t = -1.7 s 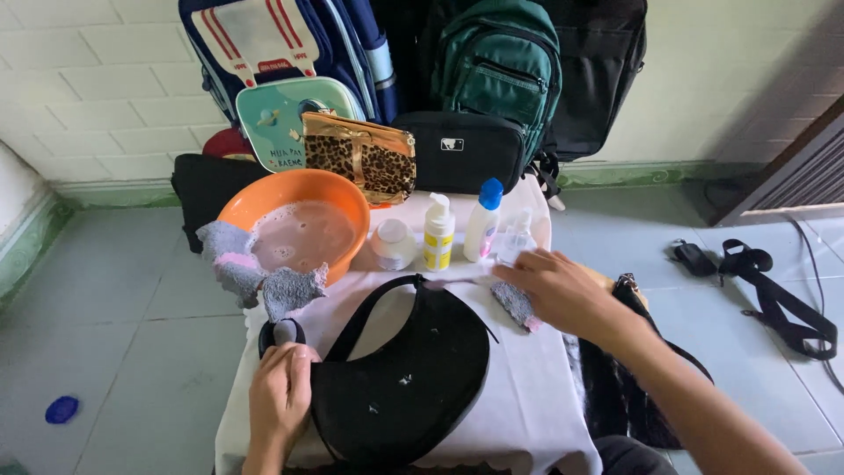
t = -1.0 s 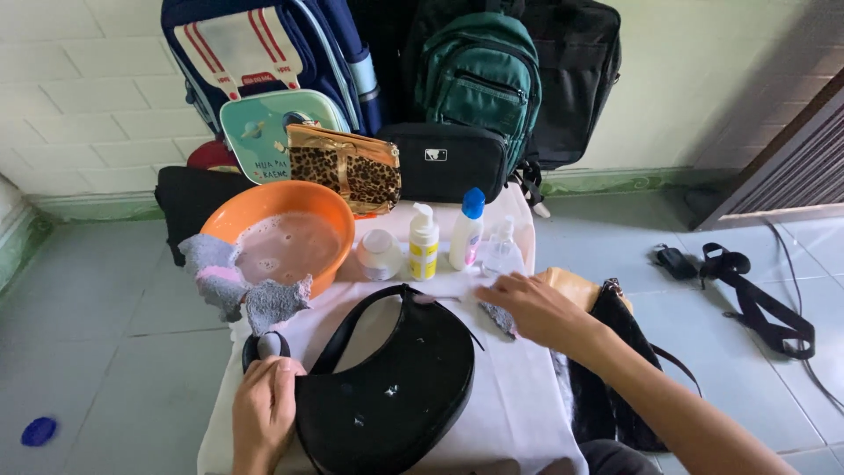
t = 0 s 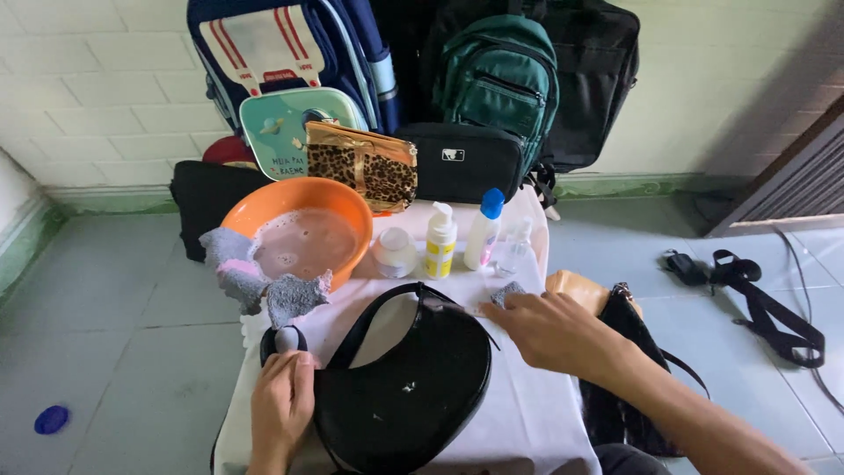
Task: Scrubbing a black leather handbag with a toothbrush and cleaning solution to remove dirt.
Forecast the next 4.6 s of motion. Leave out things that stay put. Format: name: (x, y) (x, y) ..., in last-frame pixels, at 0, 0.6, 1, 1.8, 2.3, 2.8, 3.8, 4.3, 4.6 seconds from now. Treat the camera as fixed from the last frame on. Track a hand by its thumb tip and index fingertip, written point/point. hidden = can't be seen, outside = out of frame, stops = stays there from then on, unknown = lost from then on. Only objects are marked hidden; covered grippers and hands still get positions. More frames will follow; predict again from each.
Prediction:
pink toothbrush: (472, 310) (462, 318) (474, 335) (499, 393) (498, 405) (480, 438) (468, 303) (478, 291) (485, 319)
right hand: (515, 324)/(487, 305) (503, 335)/(469, 307) (515, 353)/(483, 330) (560, 398)/(521, 392) (556, 440)/(511, 400) (535, 471)/(503, 447) (516, 310)/(480, 292) (529, 303)/(488, 283) (556, 316)/(501, 308)

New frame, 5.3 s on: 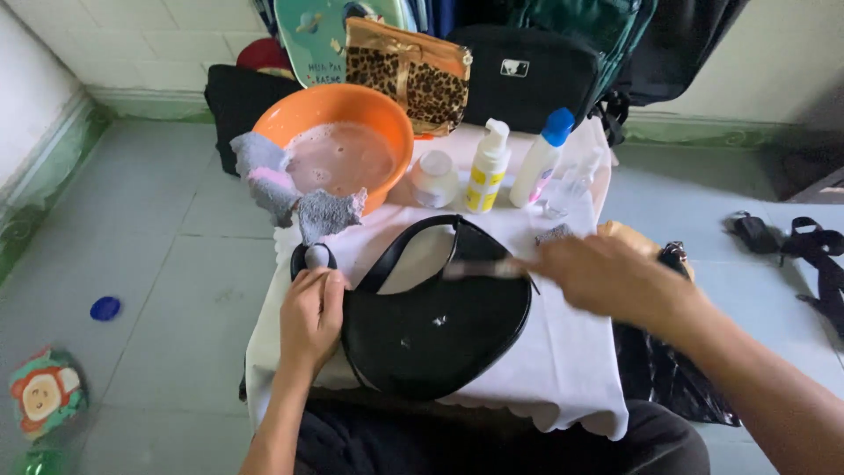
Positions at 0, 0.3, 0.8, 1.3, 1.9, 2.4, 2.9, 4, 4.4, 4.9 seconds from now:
pink toothbrush: (498, 268) (503, 253) (513, 271) (514, 300) (534, 305) (545, 282) (530, 306) (546, 343) (559, 334) (512, 398)
right hand: (552, 263)/(531, 268) (563, 263)/(529, 256) (579, 272)/(567, 279) (589, 298)/(562, 302) (579, 296)/(564, 311) (600, 296)/(562, 286) (607, 324)/(533, 300) (592, 410)/(573, 350) (610, 397)/(582, 338) (577, 400)/(565, 358)

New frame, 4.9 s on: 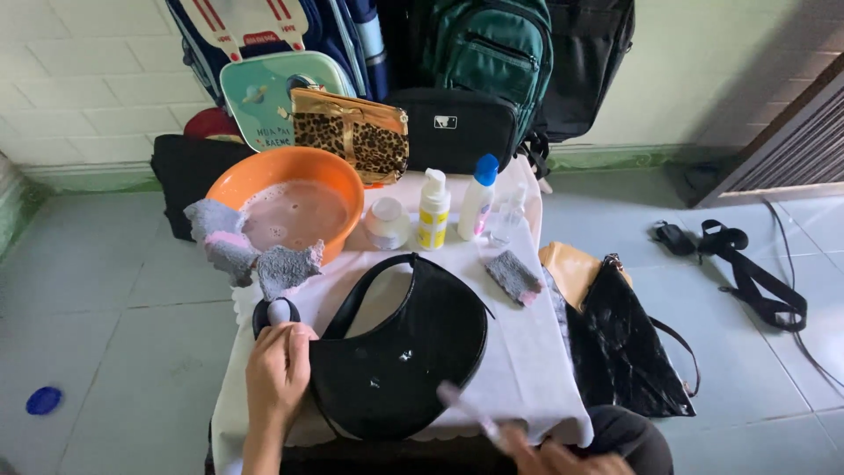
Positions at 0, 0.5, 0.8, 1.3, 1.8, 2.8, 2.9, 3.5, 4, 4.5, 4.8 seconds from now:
black leather crescent handbag: (402, 358) (401, 356) (401, 358) (401, 359) (396, 356) (399, 355) (399, 358) (404, 358) (407, 360) (402, 351) (428, 341)
pink toothbrush: (483, 421) (503, 313) (501, 300) (503, 335) (457, 265) (489, 347) (494, 306) (440, 354) (385, 405) (431, 343) (436, 366)
left hand: (302, 334)/(316, 342) (302, 334)/(315, 341) (304, 336)/(315, 342) (300, 337)/(315, 345) (297, 333)/(311, 346) (299, 335)/(313, 342) (300, 334)/(312, 343) (304, 335)/(316, 342) (312, 337)/(321, 342) (342, 420)/(320, 366) (391, 436)/(367, 387)
right hand: (540, 411)/(523, 373) (553, 338)/(515, 303) (551, 307)/(512, 293) (553, 330)/(529, 336) (500, 264)/(462, 256) (537, 339)/(511, 351) (539, 302)/(527, 312) (475, 389)/(452, 354) (418, 446)/(403, 433) (456, 386)/(443, 358) (466, 409)/(443, 389)

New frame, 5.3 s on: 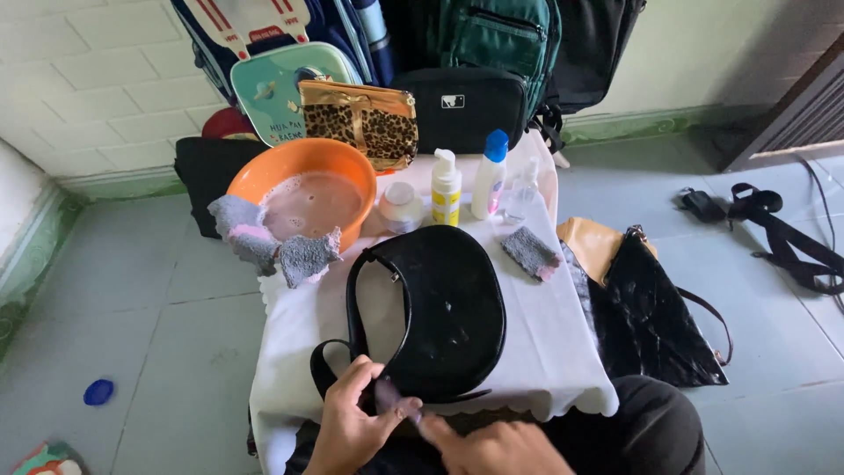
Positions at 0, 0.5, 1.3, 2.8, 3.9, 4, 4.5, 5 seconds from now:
pink toothbrush: (414, 414) (438, 386) (462, 358) (444, 389) (476, 371) (445, 390) (464, 369) (486, 371)
left hand: (419, 402)/(389, 384) (427, 409)/(403, 350) stops
right hand: (458, 451)/(423, 416) (483, 436)/(460, 393) (502, 401)/(473, 371) (475, 435)/(458, 392) (532, 396)/(502, 365) (485, 408)/(467, 379) (503, 399)/(477, 355) (516, 396)/(499, 364)

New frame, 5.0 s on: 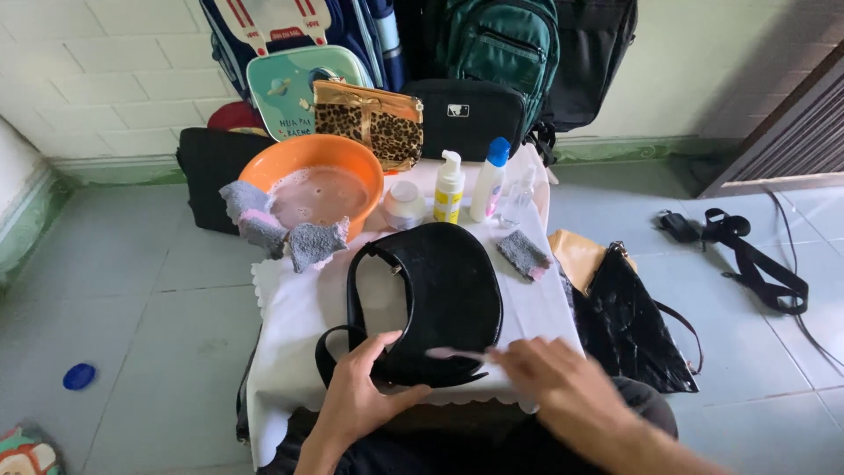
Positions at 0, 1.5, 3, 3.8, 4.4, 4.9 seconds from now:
black leather crescent handbag: (447, 303) (453, 301) (450, 305) (432, 297) stops
pink toothbrush: (480, 356) (459, 412) (508, 315) (433, 383) (500, 309) (506, 315)
left hand: (426, 393)/(404, 338) (428, 391)/(407, 334) (426, 392)/(410, 332) (362, 306)/(332, 277) (352, 298)/(341, 261) (341, 282)/(336, 249)
right hand: (508, 379)/(493, 350) (481, 420)/(498, 453) (548, 367)/(525, 306) (462, 420)/(444, 395) (515, 340)/(518, 332) (523, 336)/(527, 311)

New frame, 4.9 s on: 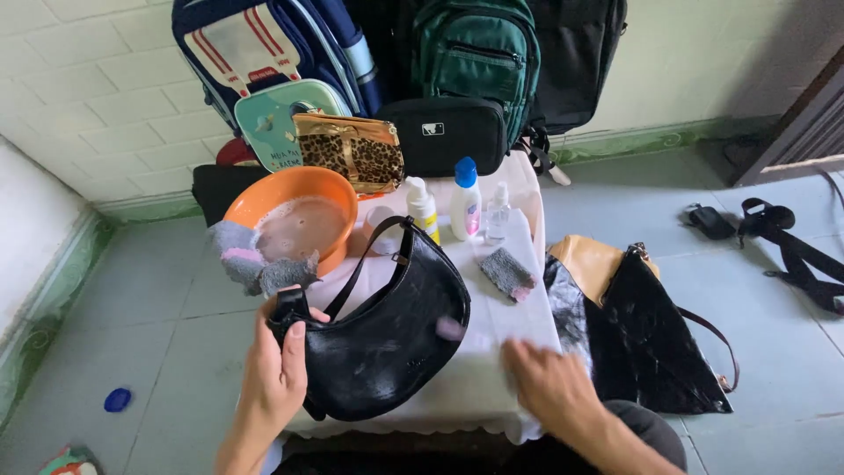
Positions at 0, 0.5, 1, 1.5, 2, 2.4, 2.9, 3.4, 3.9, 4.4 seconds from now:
black leather crescent handbag: (393, 338) (394, 336) (397, 341) (395, 338) (398, 347) (393, 348) (401, 353) (395, 351) stops
pink toothbrush: (491, 343) (489, 365) (485, 257) (459, 353) (458, 331) (433, 397) (445, 347) (427, 384) (394, 417) (429, 345)
left hand: (299, 327)/(295, 294) (299, 323)/(285, 288) (305, 326)/(298, 290) (305, 331)/(294, 294) (308, 338)/(300, 302) (296, 346)/(284, 313) (311, 367)/(333, 341) (297, 364)/(328, 345) (289, 363)/(316, 349) (300, 366)/(317, 343)
right hand: (509, 366)/(513, 339) (518, 371)/(516, 365) (515, 269)/(512, 253) (486, 352)/(488, 339) (498, 330)/(475, 320) (466, 404)/(468, 405) (469, 371)/(460, 365) (455, 419)/(450, 399) (418, 445)/(424, 439) (440, 382)/(444, 388)

